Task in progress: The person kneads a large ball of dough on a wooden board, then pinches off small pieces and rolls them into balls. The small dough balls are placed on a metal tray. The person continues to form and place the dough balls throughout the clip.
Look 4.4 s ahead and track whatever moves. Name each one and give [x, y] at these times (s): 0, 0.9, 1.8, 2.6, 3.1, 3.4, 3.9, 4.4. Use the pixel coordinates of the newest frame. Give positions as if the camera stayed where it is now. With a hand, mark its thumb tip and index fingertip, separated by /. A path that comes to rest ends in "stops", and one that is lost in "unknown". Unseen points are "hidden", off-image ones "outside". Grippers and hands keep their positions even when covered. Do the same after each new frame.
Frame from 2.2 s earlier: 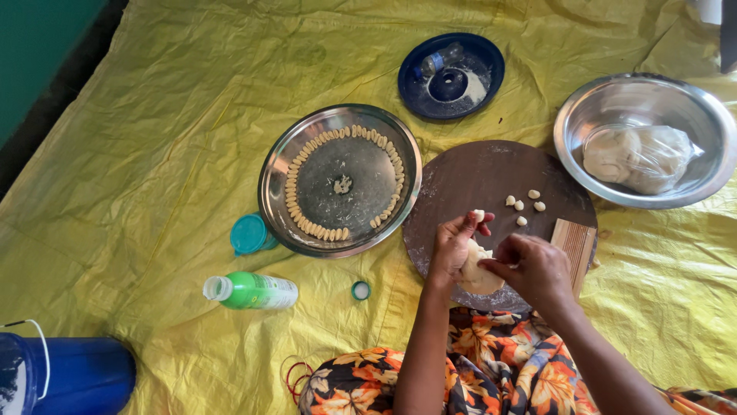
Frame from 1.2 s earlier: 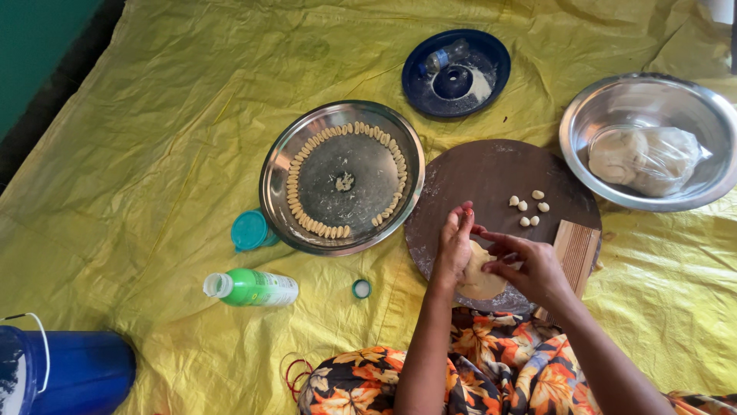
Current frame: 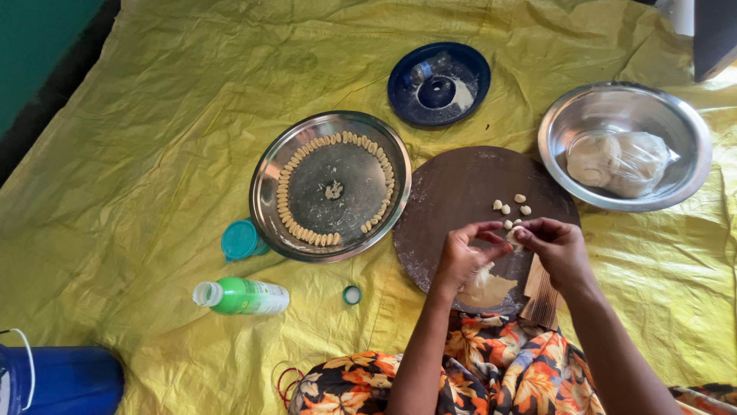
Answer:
small dough ball: [514, 236] [506, 237] [512, 241] [498, 241] [508, 237] [509, 248] [515, 245] [521, 243]
left hand: [509, 248]/[501, 228] [504, 252]/[497, 237] [499, 247]/[510, 236] [497, 241]/[501, 235] [507, 249]/[510, 238] [509, 255]/[506, 245] [501, 255]/[495, 248] [500, 247]/[496, 239]
right hand: [521, 232]/[519, 229] [513, 240]/[512, 233] [519, 241]/[521, 233] [501, 256]/[500, 230] [523, 241]/[513, 232] [518, 252]/[512, 242] [498, 269]/[482, 242] [526, 248]/[524, 235]

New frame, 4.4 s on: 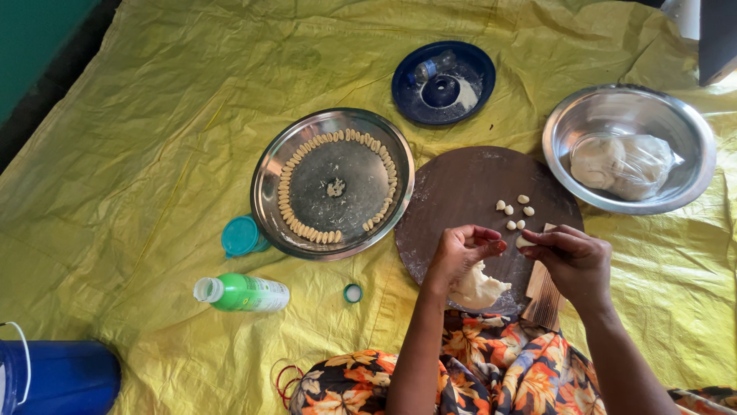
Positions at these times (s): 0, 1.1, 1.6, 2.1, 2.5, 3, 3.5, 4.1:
large lump of dough: [478, 288] [493, 285] [484, 278] [490, 289] [492, 290] [488, 283] [486, 290] [493, 288]
small dough ball: [524, 242] [500, 224] [488, 224] [505, 240] [519, 253] [519, 243] [513, 244] [519, 242]
left hand: [502, 246]/[498, 238] [503, 231]/[507, 228] [490, 225]/[492, 214] [507, 245]/[505, 238] [510, 252]/[507, 245] [511, 248]/[508, 240] stops
right hand: [529, 248]/[527, 234] [509, 233]/[510, 224] [494, 251]/[488, 244] [510, 251]/[501, 232] [516, 257]/[513, 245] [517, 245]/[515, 239] [517, 264]/[513, 223] [524, 250]/[521, 218]

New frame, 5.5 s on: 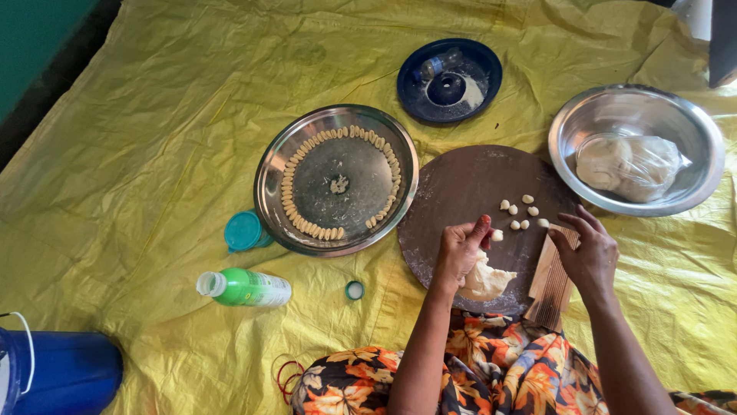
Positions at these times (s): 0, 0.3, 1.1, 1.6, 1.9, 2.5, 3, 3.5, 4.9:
large lump of dough: [486, 280] [493, 286] [486, 285] [491, 280] [513, 260] [524, 257] [508, 267] [499, 265] [502, 284]
left hand: [489, 220]/[496, 238] [499, 223]/[508, 248] [474, 215]/[467, 209] [479, 216]/[464, 207] [520, 228]/[504, 209] [532, 237]/[521, 231] [521, 240]/[508, 237] [501, 224]/[500, 233] [513, 236]/[513, 238]
right hand: [552, 235]/[562, 217] [511, 249]/[510, 234] [484, 267]/[487, 252] [492, 266]/[496, 251] [526, 246]/[528, 236] [533, 241]/[532, 234] [515, 258]/[513, 243] [514, 261]/[515, 255] [514, 255]/[515, 230]

